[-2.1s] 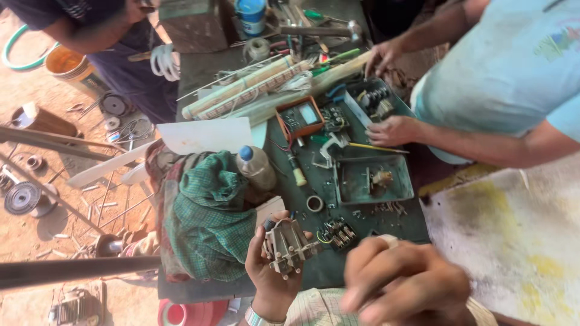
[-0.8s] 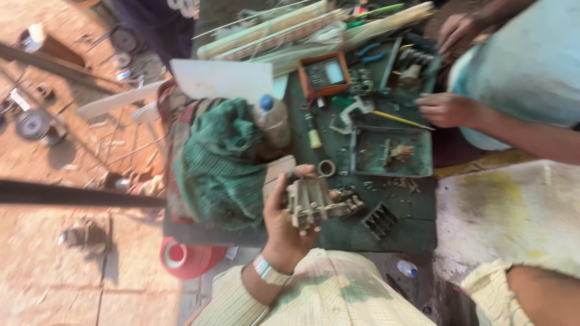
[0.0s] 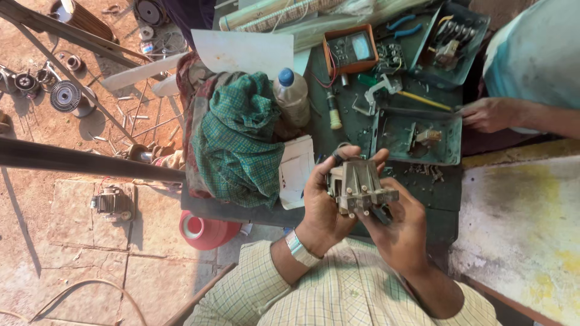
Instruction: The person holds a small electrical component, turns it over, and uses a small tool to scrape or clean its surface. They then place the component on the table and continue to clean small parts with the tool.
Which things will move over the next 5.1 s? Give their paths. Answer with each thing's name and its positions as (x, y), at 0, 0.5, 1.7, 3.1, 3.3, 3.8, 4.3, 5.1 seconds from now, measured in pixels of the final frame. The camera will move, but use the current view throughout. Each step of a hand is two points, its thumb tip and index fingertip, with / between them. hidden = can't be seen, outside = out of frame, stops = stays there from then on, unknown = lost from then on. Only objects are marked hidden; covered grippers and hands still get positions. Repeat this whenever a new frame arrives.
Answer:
grey contactor block: (360, 187) (380, 235) (317, 184) (310, 186) (320, 191) (311, 184) (318, 182) (323, 182)
small strip of sandpaper: (382, 215) hidden (314, 219) (306, 232) (315, 228) (313, 225) (316, 233) (322, 225)
left hand: (328, 156)/(353, 150) (345, 177)/(388, 140) (293, 167)/(316, 151) (294, 171)/(319, 156) (298, 171)/(323, 155) (296, 172)/(317, 154) (304, 170)/(326, 153) (302, 157)/(328, 144)
right hand: (359, 208)/(366, 194) (476, 230)/(451, 225) (323, 234)/(311, 198) (316, 238)/(304, 203) (323, 243)/(313, 204) (325, 241)/(312, 200) (328, 235)/(315, 193) (328, 236)/(321, 196)

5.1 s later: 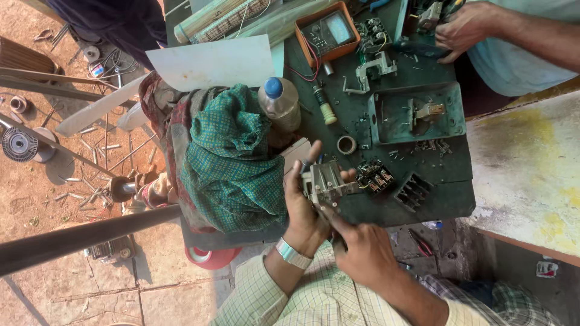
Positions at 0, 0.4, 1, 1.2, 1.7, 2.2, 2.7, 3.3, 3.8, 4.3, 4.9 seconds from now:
grey contactor block: (325, 183) (324, 182) (328, 179) (324, 174) (342, 170) (370, 168) (374, 171) (367, 174) (365, 168) (371, 182) (410, 243)
small strip of sandpaper: (333, 226) (334, 230) (338, 221) (339, 226) (356, 217) (379, 211) (388, 213) (393, 223) (393, 223) (413, 179) (428, 199)
left hand: (297, 163)/(320, 141) (305, 169)/(321, 145) (306, 161)/(323, 138) (306, 162)/(322, 138) (324, 157)/(336, 135) (346, 153)/(359, 131) (348, 156)/(359, 130) (345, 157)/(353, 131) (338, 156)/(352, 132) (330, 157)/(357, 129) (338, 206)/(370, 135)
right hand: (341, 236)/(324, 197) (343, 240)/(325, 194) (348, 234)/(329, 190) (350, 228)/(330, 186) (367, 225)/(346, 185) (388, 221)/(369, 186) (392, 228)/(369, 187) (392, 220)/(375, 191) (392, 226)/(372, 193) (419, 196)/(402, 187) (564, 215)/(543, 208)

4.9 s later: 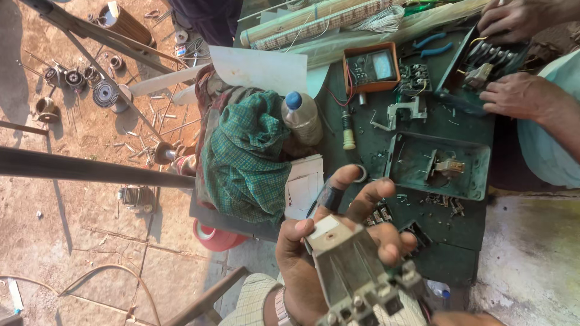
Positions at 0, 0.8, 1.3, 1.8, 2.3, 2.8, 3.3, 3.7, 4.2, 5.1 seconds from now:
grey contactor block: (355, 272) (340, 254) (340, 230) (331, 222) (342, 226) (359, 236) (358, 240) (339, 238) (325, 254) (321, 252)
small strip of sandpaper: (409, 248) (417, 290) (394, 270) (374, 247) (383, 255) (398, 253) (400, 257) (379, 269) hidden hidden
left hand: (303, 216)/(355, 165) (294, 204)/(330, 204) (295, 193)/(331, 184) (286, 188)/(323, 166) (295, 193)/(334, 172) (310, 206)/(346, 184) (315, 207)/(351, 187) (303, 196)/(344, 175) (302, 199)/(332, 200) (303, 204)/(327, 205)
right hand: (504, 296)/(482, 280) (434, 294)/(428, 282) (388, 272)/(405, 244) (379, 257)/(373, 236) (392, 268)/(380, 247) (395, 267)/(397, 251) (397, 269)/(400, 256) (385, 287)/(384, 269) (328, 280)/(331, 267) (320, 271)/(322, 262)

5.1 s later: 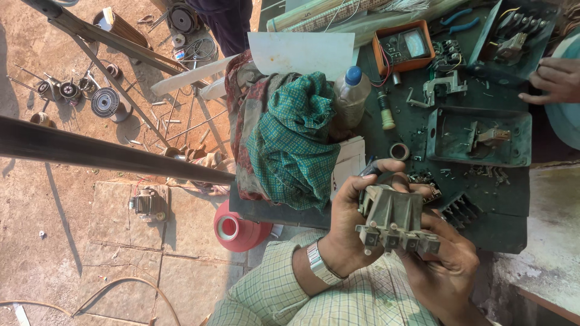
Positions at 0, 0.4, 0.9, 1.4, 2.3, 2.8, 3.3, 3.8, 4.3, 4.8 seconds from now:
grey contactor block: (394, 220) (386, 218) (390, 217) (395, 220) (395, 217) (397, 220) (392, 211) (387, 212) (385, 215) (404, 197)
left hand: (372, 174)/(398, 173) (364, 174)/(393, 165) (365, 175)/(394, 166) (368, 177)/(399, 166) (367, 177)/(395, 163) (366, 174)/(397, 158) (361, 172)/(392, 153) (365, 174)/(391, 156) (363, 174)/(389, 153) (365, 161)/(388, 152)
right hand: (390, 241)/(394, 232) (410, 239)/(415, 224) (406, 246)/(410, 228) (403, 246)/(405, 226) (385, 243)/(388, 234) (391, 241)/(394, 221) (388, 230)/(388, 220) (384, 231)/(381, 217) (383, 229)/(389, 215) (392, 196)/(402, 171)

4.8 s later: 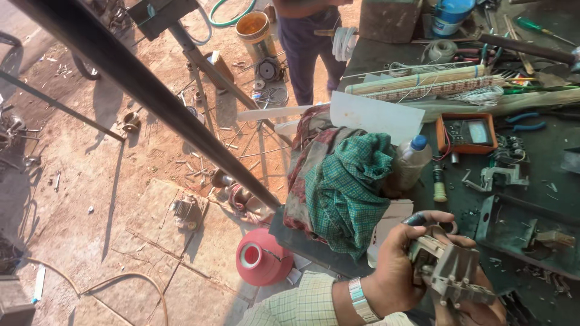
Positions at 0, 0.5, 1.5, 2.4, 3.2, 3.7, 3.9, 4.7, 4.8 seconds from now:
grey contactor block: (449, 269) (451, 262) (425, 245) (433, 246) (436, 255) (440, 265) (436, 257) (437, 248) (437, 246)
small strip of sandpaper: hidden hidden (444, 282) (449, 279) (461, 291) (467, 286) (469, 284) (450, 285) (455, 273)
left hand: (417, 222)/(441, 220) (413, 224)/(437, 211) (403, 209)/(433, 204) (404, 210)/(435, 205) (404, 214)/(435, 207) (408, 218)/(442, 212) (405, 213)/(437, 206) (406, 208)/(442, 204) (407, 211)/(443, 204)
right hand: (436, 266)/(451, 244) (427, 270)/(432, 251) (435, 287)/(447, 272) (442, 280)/(453, 269) (439, 286)/(456, 267) (438, 286)/(446, 271) (453, 288)/(459, 279) (436, 285)/(446, 274) (437, 282)/(447, 270)

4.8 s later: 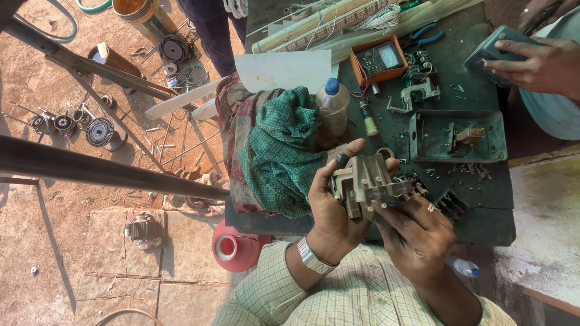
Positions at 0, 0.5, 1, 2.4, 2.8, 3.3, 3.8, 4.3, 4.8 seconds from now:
grey contactor block: (367, 182) (366, 187) (357, 184) (350, 177) (342, 180) (360, 189) (382, 176) (382, 177) (444, 225)
small strip of sandpaper: (388, 201) (355, 214) (351, 209) (355, 224) (346, 226) (362, 239) (386, 222) (395, 227) hidden
left hand: (332, 159)/(362, 141) (332, 167)/(358, 148) (329, 166)/(345, 168) (321, 165)/(338, 153) (323, 166)/(339, 158) (340, 171)/(351, 170) (359, 156)/(372, 149) (363, 170)/(378, 155) (411, 196)/(415, 194)
right hand: (376, 214)/(380, 201) (369, 235)/(356, 199) (362, 235)/(348, 192) (346, 237)/(341, 197) (351, 235)/(343, 198) (363, 244)/(361, 216) (386, 235)/(376, 200) (406, 240)/(390, 208) (475, 205)/(462, 201)

